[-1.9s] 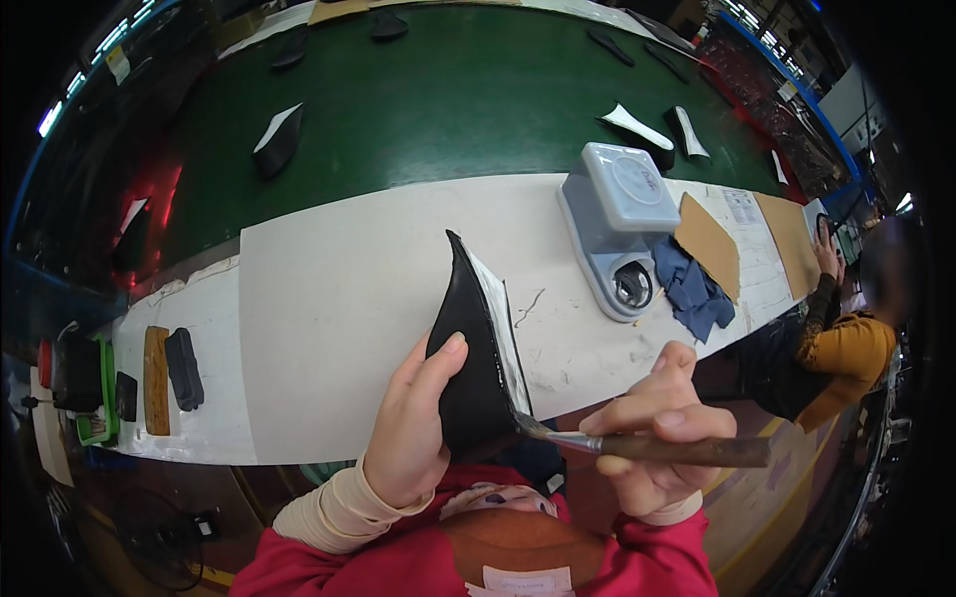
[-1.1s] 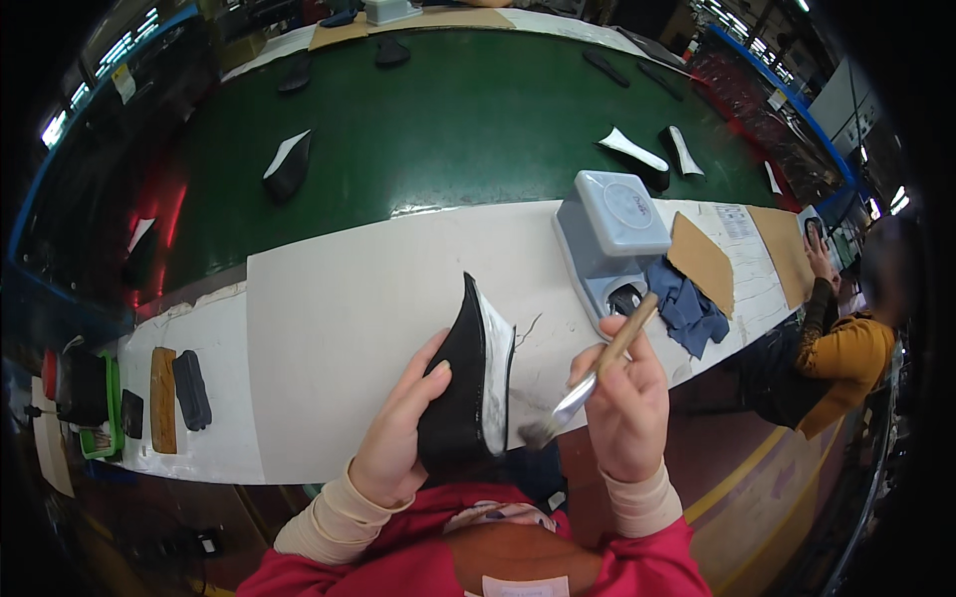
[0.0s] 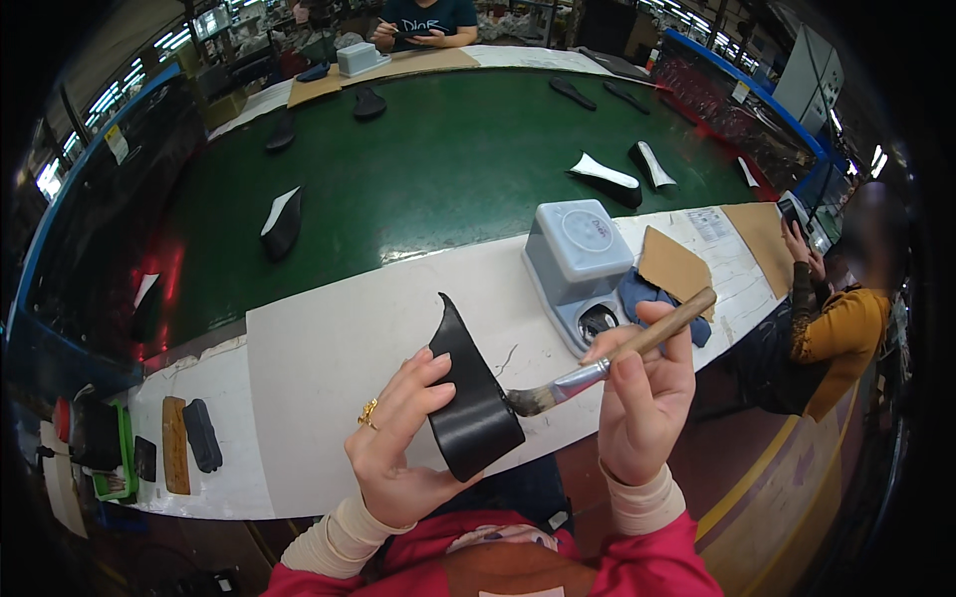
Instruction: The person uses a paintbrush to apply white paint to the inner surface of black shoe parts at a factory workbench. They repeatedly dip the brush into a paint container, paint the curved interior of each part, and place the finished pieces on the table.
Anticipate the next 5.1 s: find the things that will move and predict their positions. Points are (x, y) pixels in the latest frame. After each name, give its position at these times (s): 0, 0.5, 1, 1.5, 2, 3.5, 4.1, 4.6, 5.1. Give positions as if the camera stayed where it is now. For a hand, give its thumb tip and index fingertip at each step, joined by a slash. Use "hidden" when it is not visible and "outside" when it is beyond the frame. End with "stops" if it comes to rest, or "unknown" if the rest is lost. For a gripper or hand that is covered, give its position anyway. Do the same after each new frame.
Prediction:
black wedge shoe part with white interior: (471, 396) (470, 390) (468, 393) (470, 400) (472, 411) (472, 416) (463, 407) (464, 427) (496, 429)
wooden-handled paintbrush: (615, 360) (632, 377) (643, 391) (654, 394) (657, 401) (623, 413) (652, 329) (634, 302) (617, 352)
left hand: (484, 447)/(449, 386) (479, 451)/(453, 400) (477, 449)/(447, 395) (485, 458)/(451, 389) (492, 455)/(449, 377) (485, 456)/(454, 376) (440, 417)/(434, 368) (424, 404)/(450, 387) (478, 442)/(474, 383)
right hand: (619, 361)/(643, 302) (629, 389)/(664, 312) (630, 412)/(675, 318) (620, 426)/(681, 331) (614, 436)/(686, 348) (563, 431)/(637, 385) (627, 344)/(663, 290) (627, 305)/(641, 278) (627, 341)/(620, 304)

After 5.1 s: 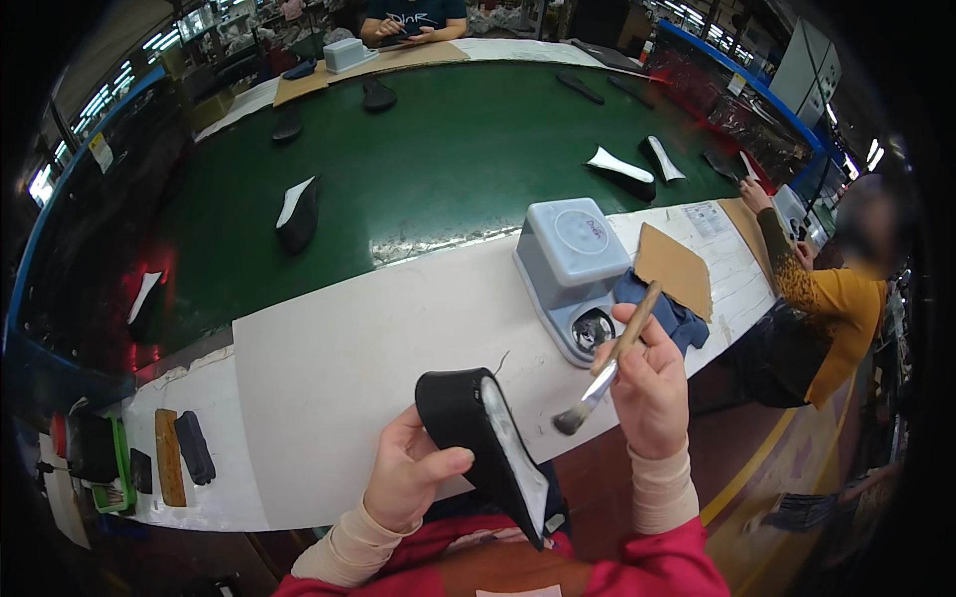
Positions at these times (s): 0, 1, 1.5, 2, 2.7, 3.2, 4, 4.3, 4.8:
black wedge shoe part with white interior: (487, 445) (474, 457) (471, 453) (466, 450) (461, 447) (453, 440) (443, 432) (439, 429) (433, 418)
wooden-handled paintbrush: (612, 363) (629, 411) (623, 414) (617, 417) (616, 427) (621, 438) (625, 454) (629, 459) (627, 469)
left hand: (468, 459)/(463, 396) (487, 497)/(441, 392) (479, 487)/(437, 397) (472, 483)/(435, 398) (461, 476)/(426, 394) (451, 470)/(412, 386) unknown
right hand: (624, 351)/(616, 311) (614, 432)/(670, 344) (593, 438)/(660, 349) (591, 440)/(653, 355) (590, 451)/(649, 371) (586, 462)/(649, 386) (585, 478)/(649, 411) (586, 482)/(648, 418) (585, 488)/(638, 433)

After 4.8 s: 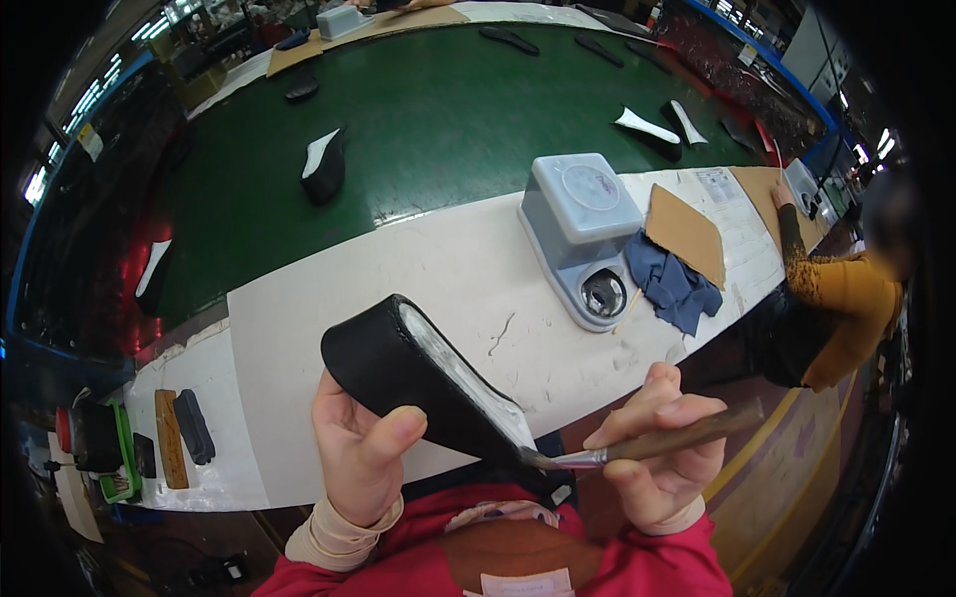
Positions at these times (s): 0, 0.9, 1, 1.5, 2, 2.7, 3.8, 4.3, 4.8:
black wedge shoe part with white interior: (432, 387) (456, 384) (459, 388) (468, 384) (453, 383) (435, 378) (413, 362) (416, 361) (424, 359)
wooden-handled paintbrush: (642, 446) (644, 269) (640, 277) (595, 370) (620, 389) (618, 406) (618, 428) (625, 452) (630, 474)
left hand: (414, 414)/(383, 339) (408, 372)/(444, 351) (419, 373)/(450, 354) (435, 382)/(458, 351) (429, 394)/(436, 346) (423, 396)/(409, 338) (386, 367)/(401, 338) (376, 358)/(406, 342) (386, 359)/(409, 337)
right hand: (596, 465)/(657, 406) (633, 276)/(646, 250) (635, 275)/(640, 250) (601, 368)/(598, 306) (608, 401)/(643, 333) (589, 435)/(629, 357) (574, 455)/(619, 388) (577, 466)/(636, 424) (589, 503)/(645, 449)

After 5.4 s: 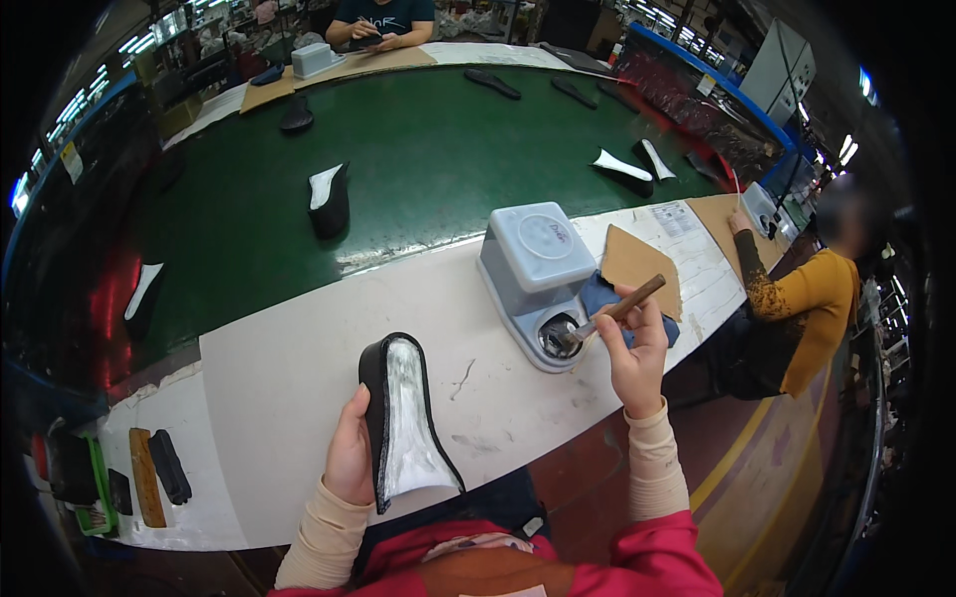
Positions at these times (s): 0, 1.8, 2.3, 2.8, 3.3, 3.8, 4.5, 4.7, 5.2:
black wedge shoe part with white interior: (406, 421) (387, 427) (373, 413) (361, 255) (462, 166) (500, 175) (509, 180) stops
wooden-handled paintbrush: (614, 312) (436, 529) (517, 474) (636, 343) (630, 348) (632, 351) (635, 337) (632, 331) (391, 274)
left hand: (354, 385)/(402, 374) (348, 390)/(409, 376) (327, 385)/(381, 364) (311, 224)/(363, 210) (432, 161)/(448, 153) (476, 169)/(491, 167) (436, 261)/(435, 250) (412, 301)/(403, 280) (410, 312)/(395, 278)
right hand: (603, 319)/(615, 293) (442, 531)/(421, 527) (495, 496)/(496, 470) (651, 343)/(649, 325) (643, 345)/(637, 329) (644, 349)/(639, 333) (644, 335)/(643, 324) (644, 325)/(643, 315) (390, 265)/(393, 250)

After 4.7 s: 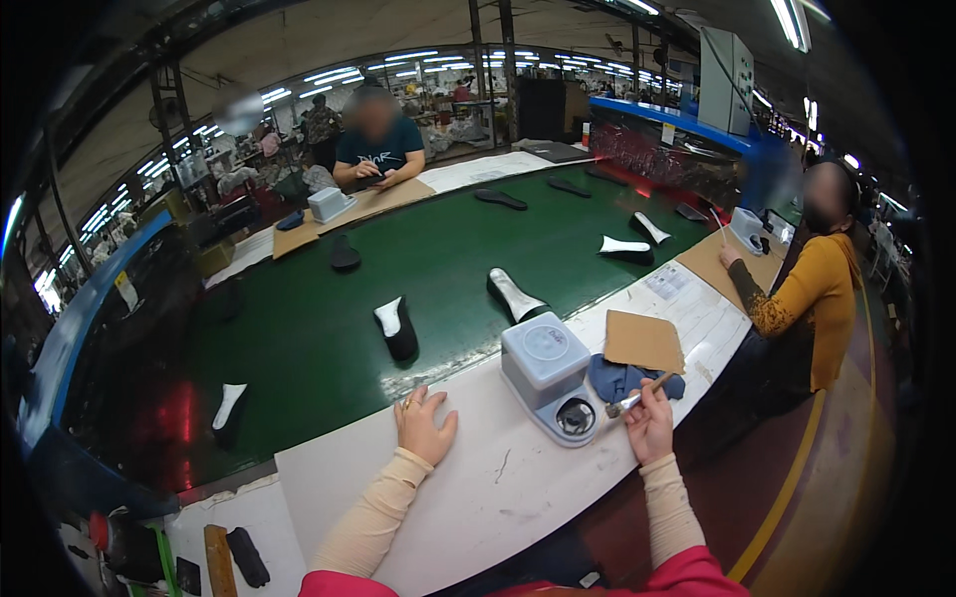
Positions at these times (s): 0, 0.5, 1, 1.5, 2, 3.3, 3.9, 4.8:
wooden-handled paintbrush: (639, 396) (432, 394) (393, 404) (384, 407) (377, 409) (385, 406) (379, 416) (384, 415)
left hand: (453, 412)/(443, 396) (453, 421)/(436, 396) (478, 447)/(464, 410) (466, 449)/(454, 411) unknown
right hand: (648, 387)/(645, 379) (430, 388)/(430, 376) (388, 395)/(389, 395) (380, 396)/(381, 398) (373, 398)/(373, 402) (372, 399)/(373, 403) (374, 403)/(374, 407) (382, 405)/(381, 408)

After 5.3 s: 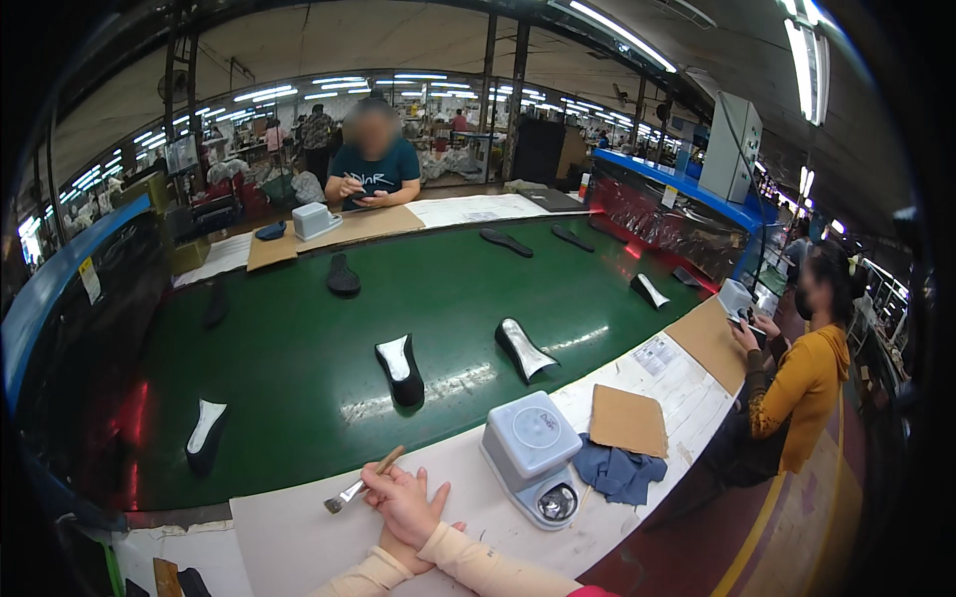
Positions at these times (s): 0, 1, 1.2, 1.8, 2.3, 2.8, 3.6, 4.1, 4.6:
wooden-handled paintbrush: (366, 479) (368, 479) (366, 479) (359, 476) (358, 474) (358, 475) (356, 467) (363, 455) (350, 463)
right hand: (367, 470)/(362, 470) (373, 469)/(369, 470) (371, 468)/(366, 467) (358, 464)/(352, 469) (355, 464)/(351, 466) (358, 463)/(353, 467) (348, 460)/(345, 466) stops

